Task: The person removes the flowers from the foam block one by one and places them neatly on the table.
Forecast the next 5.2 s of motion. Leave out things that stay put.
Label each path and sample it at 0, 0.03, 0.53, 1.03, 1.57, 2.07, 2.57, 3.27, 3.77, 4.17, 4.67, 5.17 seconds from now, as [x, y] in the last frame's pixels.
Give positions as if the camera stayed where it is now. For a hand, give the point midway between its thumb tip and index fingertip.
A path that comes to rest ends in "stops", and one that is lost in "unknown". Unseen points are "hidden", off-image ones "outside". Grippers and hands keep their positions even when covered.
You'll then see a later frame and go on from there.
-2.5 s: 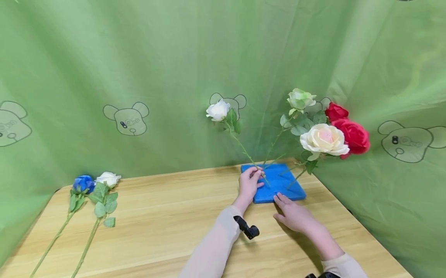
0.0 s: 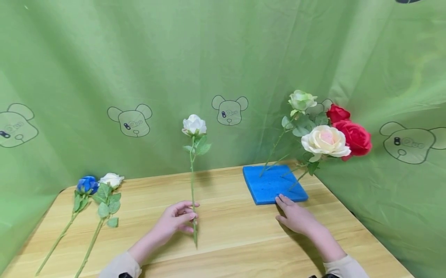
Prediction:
white rose: [192, 161] [191, 163] [160, 173] [142, 185] [133, 201] [130, 206] [127, 207] stops
left hand: [208, 209] [207, 210] [179, 219] [158, 230] [150, 235] [146, 236] [136, 236] [124, 227] [145, 210] [182, 195] [215, 178] [237, 168]

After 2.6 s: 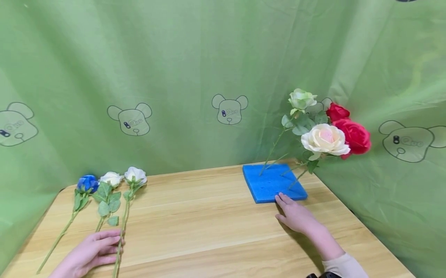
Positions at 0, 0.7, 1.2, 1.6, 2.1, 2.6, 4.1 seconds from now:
left hand: [136, 235] [125, 226] [146, 208] [182, 193] [215, 177] [237, 166] [274, 163]

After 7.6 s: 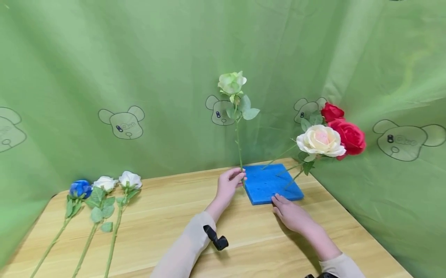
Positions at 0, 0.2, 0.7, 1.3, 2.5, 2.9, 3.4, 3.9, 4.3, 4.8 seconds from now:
pale green rose: [237, 124] [236, 126] [225, 136] [213, 155] [160, 194] [152, 210] [142, 219] [140, 219] [141, 216] [142, 207]
left hand: [255, 171] [254, 175] [246, 188] [227, 206] [183, 238] [176, 245] [169, 248] [163, 248] [154, 247] [148, 237]

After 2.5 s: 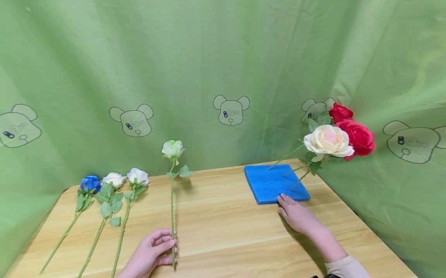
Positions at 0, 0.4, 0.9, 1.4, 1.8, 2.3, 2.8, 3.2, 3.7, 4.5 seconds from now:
pale green rose: [172, 185] [165, 198] [157, 204] stops
left hand: [189, 235] [182, 242] [175, 244] [169, 244] [160, 243] [154, 233] [166, 208] [190, 196] [219, 184] [252, 166]

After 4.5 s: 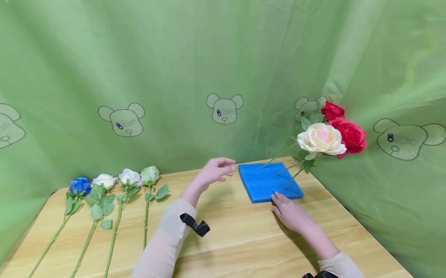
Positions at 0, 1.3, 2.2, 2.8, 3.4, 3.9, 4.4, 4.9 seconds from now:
cream rose with pink center: [312, 156] [312, 156] [312, 156] [312, 156] [312, 156] [305, 155] [293, 149] [277, 140]
left hand: [246, 165] [280, 171] [286, 174] [286, 175] [299, 182] [301, 181] [298, 178] [293, 176]
right hand: [282, 200] [282, 201] [288, 201] [306, 199] stops

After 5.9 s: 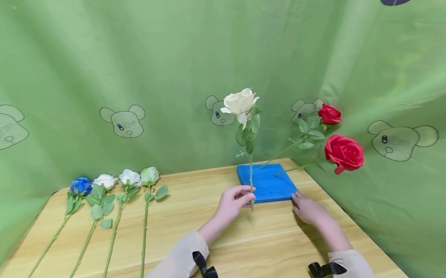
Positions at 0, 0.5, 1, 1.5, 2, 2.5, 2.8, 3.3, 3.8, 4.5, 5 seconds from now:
cream rose with pink center: [249, 142] [228, 152] [200, 165] [174, 176] [171, 188] [169, 192] [172, 194] [171, 183] stops
left hand: [265, 192] [245, 206] [218, 218] [194, 224] [189, 231] [185, 231] [183, 231] [181, 229] [176, 217] [202, 196] [226, 184]

